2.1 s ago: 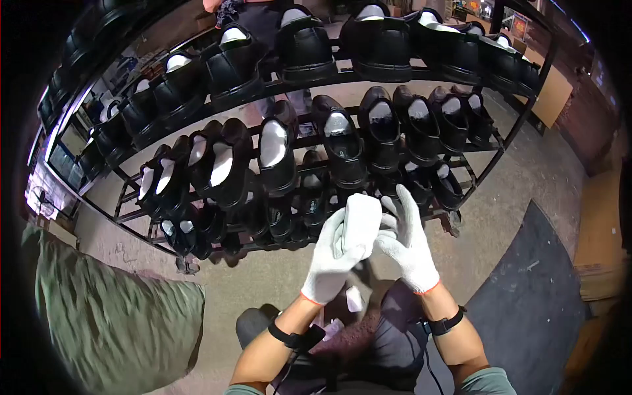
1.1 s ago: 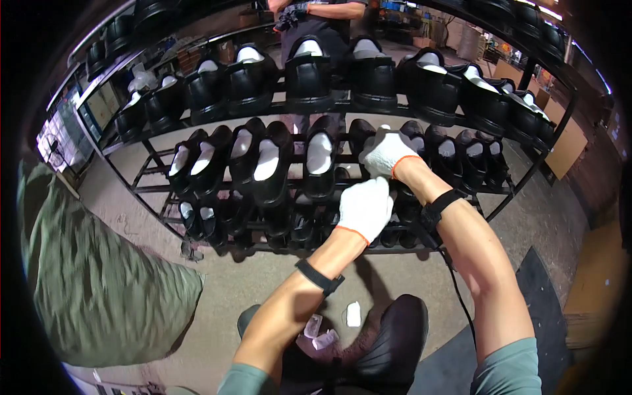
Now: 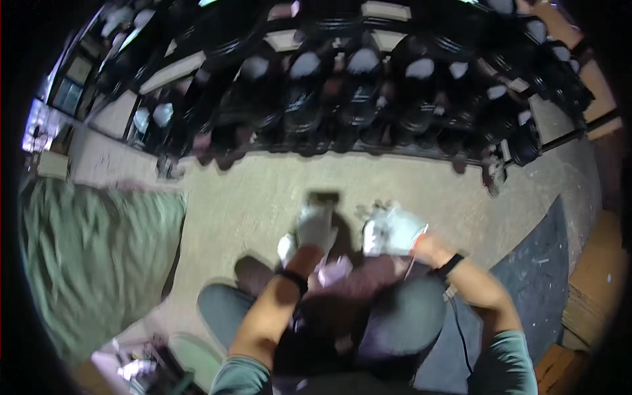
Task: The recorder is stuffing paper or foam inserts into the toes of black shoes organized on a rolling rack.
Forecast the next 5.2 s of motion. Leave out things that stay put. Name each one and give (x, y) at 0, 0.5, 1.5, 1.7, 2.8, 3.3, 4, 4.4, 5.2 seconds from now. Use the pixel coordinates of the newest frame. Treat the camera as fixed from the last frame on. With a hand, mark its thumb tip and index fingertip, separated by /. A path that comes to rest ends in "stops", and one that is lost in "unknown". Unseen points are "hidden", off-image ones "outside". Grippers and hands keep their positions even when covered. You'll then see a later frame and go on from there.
white foam shoe insert: (374, 238) (480, 160) hidden hidden (484, 12) stops
white foam shoe insert: (314, 215) (439, 169) hidden hidden (501, 113) (586, 78) (547, 48) (530, 39) (530, 40)
left hand: (337, 226)/(334, 207) (434, 204)/(441, 179) (507, 77)/(490, 63) (509, 81)/(492, 70) (508, 80)/(480, 53) (550, 57)/(554, 70) (535, 94)/(523, 83) (538, 82)/(527, 79) (333, 252)/(316, 235)
right hand: (383, 237)/(376, 213) (473, 173)/(473, 148) (486, 14)/(490, 24) (486, 9)/(489, 19) (488, 22)/(475, 11) (584, 106)/(588, 73) (515, 31)/(513, 32) (532, 44)/(520, 41) (400, 255)/(388, 241)

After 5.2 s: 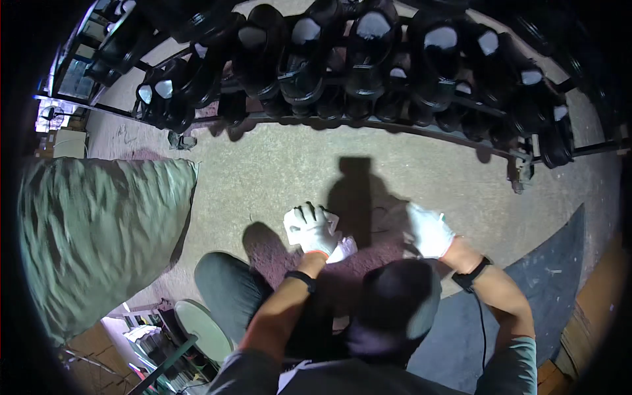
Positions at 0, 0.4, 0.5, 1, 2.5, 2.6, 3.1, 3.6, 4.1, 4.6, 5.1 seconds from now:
white foam shoe insert: hidden (383, 202) (432, 188) (622, 178) hidden hidden hidden hidden hidden hidden hidden
white foam shoe insert: (308, 222) (317, 185) (364, 181) hidden hidden hidden hidden hidden hidden hidden hidden
left hand: (336, 229)/(319, 209) (327, 193)/(325, 185) (358, 195)/(358, 182) (597, 253)/(617, 246) unknown
right hand: (403, 244)/(392, 227) (377, 216)/(378, 194) (418, 197)/(423, 172) unknown

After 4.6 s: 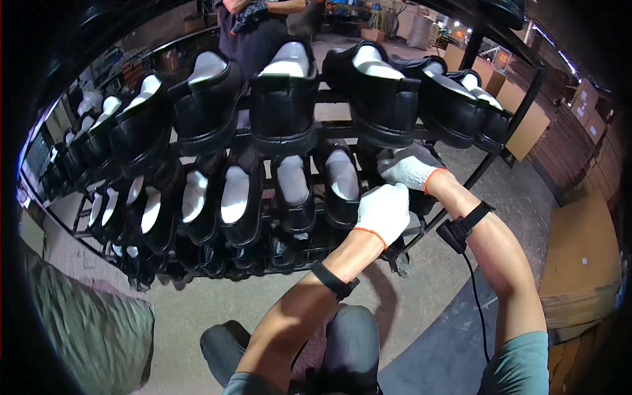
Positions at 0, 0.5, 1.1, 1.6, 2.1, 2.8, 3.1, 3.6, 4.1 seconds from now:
white foam shoe insert: (403, 169) (384, 167) (378, 163) (382, 166) (387, 169) stops
white foam shoe insert: hidden hidden hidden hidden (259, 359) (354, 311) (411, 241) (397, 234) (384, 227)
left hand: (405, 197)/(396, 198) (402, 201)/(398, 194) (396, 205)/(393, 207) (391, 204)/(383, 201) (280, 363)/(274, 360) (356, 312)/(362, 289) (399, 262)/(395, 241) (384, 260)/(377, 261) (387, 254)/(381, 254)
right hand: (382, 168)/(390, 163) (387, 164)/(391, 171) (375, 171)/(377, 169) (376, 185)/(375, 179) (363, 282)/(361, 281) (360, 323)/(355, 297) (411, 239)/(413, 234) (376, 223)/(383, 217) (384, 228)/(391, 230)

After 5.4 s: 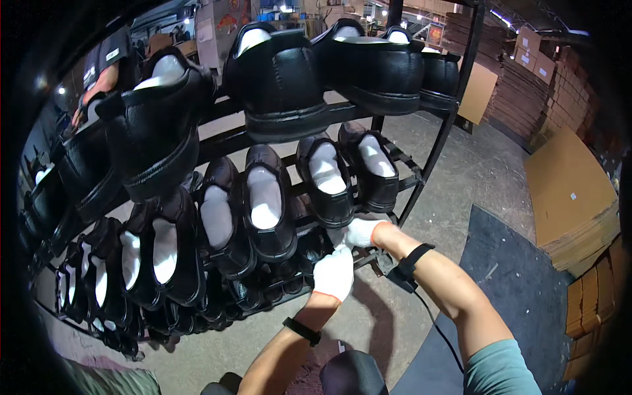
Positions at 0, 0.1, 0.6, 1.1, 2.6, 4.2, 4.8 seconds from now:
left hand: (356, 255)/(352, 255) (347, 256)/(346, 255) (298, 365)/(308, 361) unknown
right hand: (351, 239)/(349, 235) (343, 239)/(345, 231) (361, 243)/(364, 237) unknown

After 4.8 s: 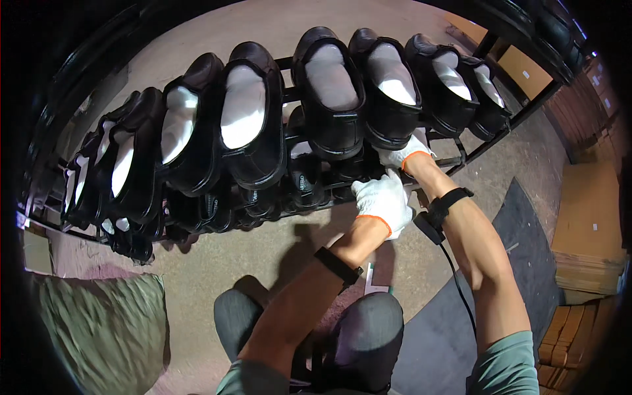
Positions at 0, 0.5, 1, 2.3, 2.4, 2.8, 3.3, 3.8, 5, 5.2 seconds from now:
white foam shoe insert: (386, 156) (375, 156) (376, 158) hidden hidden hidden hidden hidden (351, 174) (351, 174)
white foam shoe insert: (401, 221) (375, 234) (375, 233) (337, 154) (334, 153) (335, 151) (338, 149) (338, 157) (307, 174) (319, 168)
left hand: (392, 210)/(377, 185) (387, 226)/(384, 219) (356, 220)/(376, 191) (355, 200)/(347, 188) (353, 201)/(345, 189) (353, 202)/(349, 195) (355, 203)/(351, 205) (357, 199)/(347, 184) (323, 205)/(303, 189) (313, 213)/(286, 192)
right hand: (371, 147)/(374, 147) (367, 145)/(376, 149) (378, 145)/(382, 139) (341, 164)/(344, 157) (335, 167)/(340, 161) (346, 157)/(348, 151) (353, 163)/(355, 157) (357, 161)/(355, 150) (304, 165)/(308, 157) (296, 171)/(300, 169)

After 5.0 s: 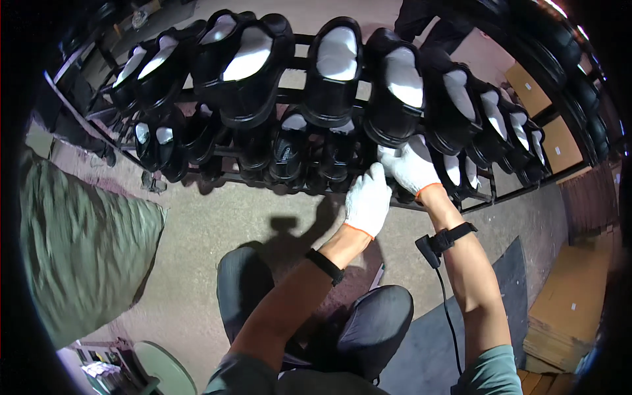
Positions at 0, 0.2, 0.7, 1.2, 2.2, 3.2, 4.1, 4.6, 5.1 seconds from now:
left hand: (389, 190)/(378, 170) (377, 194)/(361, 166) (302, 233)/(303, 211) unknown
right hand: (390, 150)/(393, 145) (378, 152)/(380, 152) (415, 155)/(416, 143) unknown

